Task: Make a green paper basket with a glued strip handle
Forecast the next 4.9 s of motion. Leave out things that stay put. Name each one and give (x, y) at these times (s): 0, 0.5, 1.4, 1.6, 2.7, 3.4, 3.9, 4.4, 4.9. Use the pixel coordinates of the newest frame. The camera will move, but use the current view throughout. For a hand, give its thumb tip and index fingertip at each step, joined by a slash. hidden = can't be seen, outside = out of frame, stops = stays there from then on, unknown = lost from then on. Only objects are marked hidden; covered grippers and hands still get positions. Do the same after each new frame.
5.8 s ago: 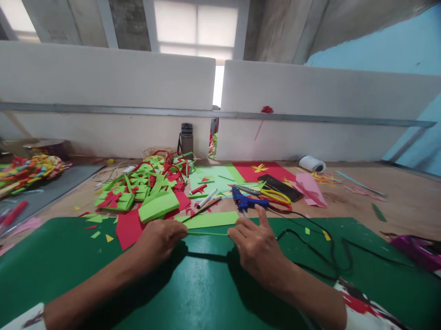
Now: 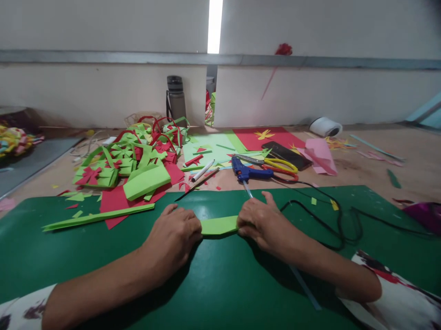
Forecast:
left hand: (198, 228)/(195, 240) (196, 227)/(193, 235) (194, 225)/(190, 233) (194, 224)/(188, 232) (188, 223)/(190, 229) (191, 222)/(190, 229) (192, 225)/(189, 231) stops

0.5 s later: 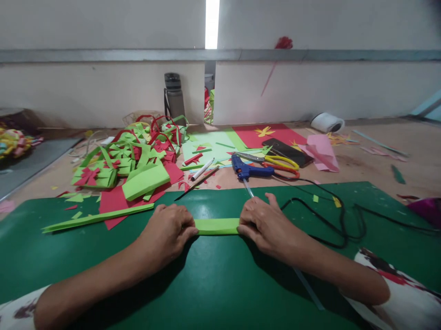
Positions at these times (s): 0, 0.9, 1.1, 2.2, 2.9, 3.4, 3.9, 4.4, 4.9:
left hand: (195, 227)/(192, 235) (194, 224)/(189, 232) (194, 223)/(188, 232) (187, 222)/(189, 229) (190, 222)/(189, 229) (192, 224)/(189, 231) (193, 222)/(187, 231) (194, 222)/(187, 232) (192, 221)/(197, 222)
right hand: (239, 223)/(248, 235) (243, 224)/(246, 232) (243, 222)/(245, 231) (245, 223)/(244, 229) (243, 222)/(244, 230) (248, 225)/(248, 231) (245, 222)/(248, 231) (245, 222)/(249, 232) (246, 220)/(245, 226)

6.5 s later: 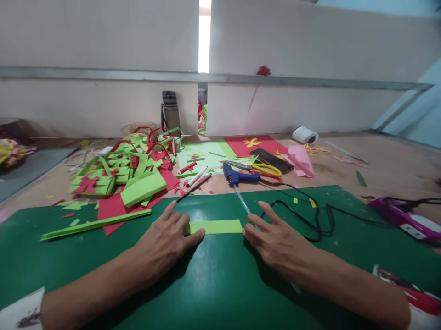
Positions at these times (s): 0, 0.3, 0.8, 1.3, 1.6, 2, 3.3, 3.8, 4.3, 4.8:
green paper strip: (205, 226) (207, 227) (201, 227) (198, 227) (199, 228) (192, 229) stops
left hand: (187, 236)/(205, 231) (190, 235)/(208, 230) (182, 229)/(191, 233) (186, 232)/(184, 236) (190, 233)/(188, 237) (176, 227)/(171, 239) (169, 227)/(164, 237) (167, 228)/(163, 237) stops
right hand: (251, 240)/(251, 243) (252, 228)/(250, 230) (233, 235)/(220, 237) (211, 227)/(212, 228) (211, 224)/(215, 229) stops

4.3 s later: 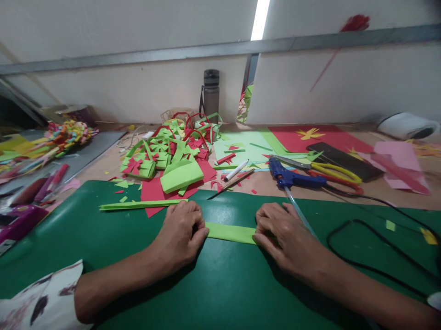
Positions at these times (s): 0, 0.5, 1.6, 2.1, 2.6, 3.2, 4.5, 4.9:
green paper strip: (227, 233) (228, 233) (238, 234) (239, 235) (250, 236) (259, 237) (241, 232) (242, 230)
left hand: (205, 227)/(200, 235) (203, 228)/(201, 234) (215, 238)/(237, 242) (177, 230)/(197, 236) (254, 265)/(246, 254) (248, 254)/(243, 246) (235, 228)/(233, 239) (237, 224)/(228, 231)
right hand: (256, 230)/(265, 242) (258, 231)/(264, 242) (259, 233)/(260, 237) (259, 232)/(260, 235) (261, 230)/(260, 234) (299, 252)/(293, 252) (283, 230)/(288, 243) (282, 226)/(290, 242)

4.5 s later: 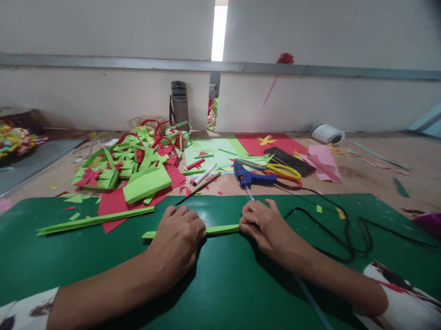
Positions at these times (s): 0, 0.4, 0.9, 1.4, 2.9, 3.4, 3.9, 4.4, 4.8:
green paper strip: (206, 232) (207, 230) (209, 235) (214, 237) (211, 235) (210, 233) (211, 233) (212, 233) (218, 233)
left hand: (200, 228)/(199, 240) (202, 224)/(195, 233) (213, 238)/(207, 248) (210, 242)/(209, 240) (209, 232)/(205, 241) (205, 228)/(199, 235) (206, 227)/(198, 234) (207, 226)/(203, 231) (207, 226)/(214, 229)
right hand: (242, 223)/(246, 234) (242, 220)/(248, 233) (242, 229)/(246, 237) (244, 240)/(240, 233) (236, 230)/(241, 239) (238, 226)/(243, 239) (238, 226)/(243, 237) (240, 226)/(245, 235) (248, 225)/(247, 233)

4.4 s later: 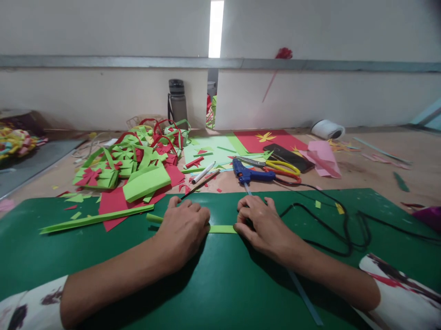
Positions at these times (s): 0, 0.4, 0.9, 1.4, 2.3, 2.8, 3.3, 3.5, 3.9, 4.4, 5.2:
green paper strip: (211, 229) (217, 229) (213, 228) (208, 228) (212, 229) (211, 228) (213, 227) (219, 223) (222, 224) (204, 230) (200, 230)
left hand: (206, 222)/(202, 228) (206, 223)/(213, 226) (212, 230)/(220, 234) (202, 229)/(207, 236) (202, 228)/(205, 237) (201, 230)/(206, 237) (194, 227)/(207, 237) (206, 225)/(215, 229) (216, 226)/(225, 220) (190, 232)/(186, 239) (174, 230)/(173, 241)
right hand: (239, 223)/(243, 231) (246, 222)/(245, 229) (237, 234)/(226, 230) (235, 240)/(212, 233) (268, 245)/(249, 235) (236, 236)/(230, 233) (261, 228)/(249, 225) (251, 216)/(239, 217) (229, 224)/(224, 220) (228, 226)/(230, 232) (226, 225)/(235, 238)

